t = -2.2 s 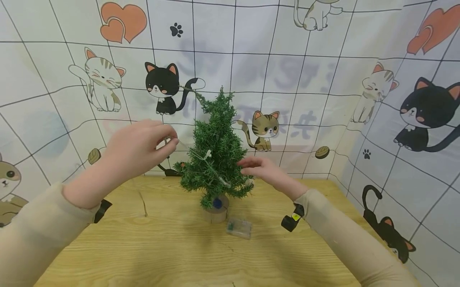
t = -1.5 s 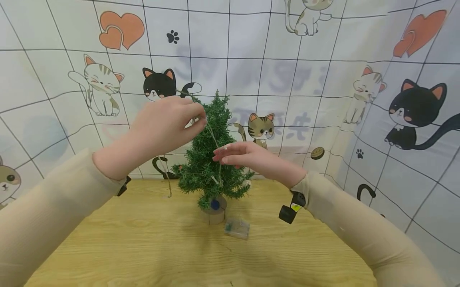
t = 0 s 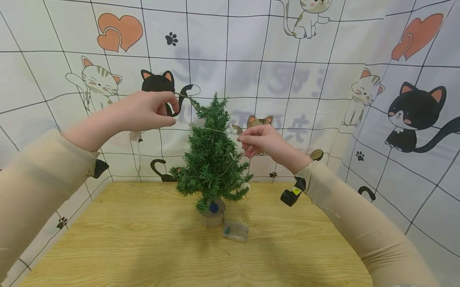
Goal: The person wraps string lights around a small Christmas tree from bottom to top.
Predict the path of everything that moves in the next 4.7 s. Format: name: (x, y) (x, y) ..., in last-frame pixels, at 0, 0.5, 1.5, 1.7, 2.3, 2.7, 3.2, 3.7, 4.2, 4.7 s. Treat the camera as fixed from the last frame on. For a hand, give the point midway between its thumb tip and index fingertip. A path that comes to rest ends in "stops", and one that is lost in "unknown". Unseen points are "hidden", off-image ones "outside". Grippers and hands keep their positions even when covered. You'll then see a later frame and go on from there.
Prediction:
string lights with white woven balls: (208, 130) (206, 130) (200, 130) (199, 131) (200, 130) (208, 116) (229, 101) (233, 103) (233, 105) (232, 119)
left hand: (178, 117) (162, 116) (153, 103) (153, 107) (153, 85) (154, 80) (195, 62) (209, 66) (217, 68) (200, 79)
right hand: (242, 140) (241, 140) (239, 148) (242, 149) (242, 153) (249, 146) (249, 142) (249, 139) (247, 141) (244, 146)

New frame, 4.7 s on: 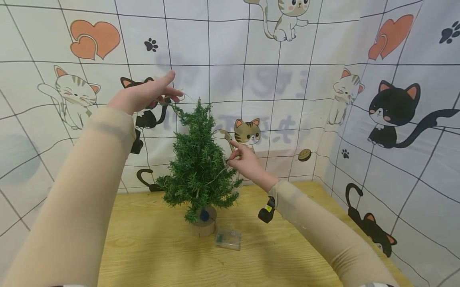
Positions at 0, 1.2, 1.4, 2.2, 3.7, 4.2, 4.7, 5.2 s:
string lights with white woven balls: (218, 124) (221, 162) (221, 163) (212, 166) (210, 163) (217, 150) (213, 148) (219, 148)
left hand: (182, 85) (145, 139) (145, 145) (164, 166) (195, 145) (202, 120) (219, 122) (195, 96)
right hand: (231, 150) (226, 157) (228, 158) (229, 158) (201, 154) (216, 134) (220, 126) (228, 124)

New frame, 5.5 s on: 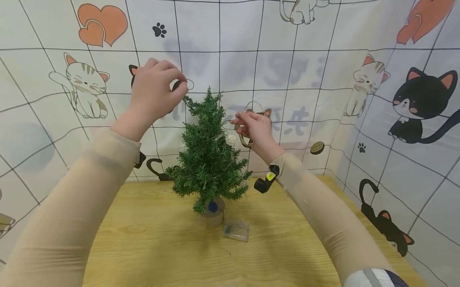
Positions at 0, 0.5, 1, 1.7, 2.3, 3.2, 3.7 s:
string lights with white woven balls: (230, 139) (231, 136) (230, 135) (228, 138) (229, 139) (226, 130) (226, 130)
left hand: (186, 83) (183, 75) (178, 78) (192, 83) (192, 85) (198, 96) (203, 124)
right hand: (239, 113) (238, 112) (231, 110) (225, 112) (224, 113) (225, 120) (226, 116)

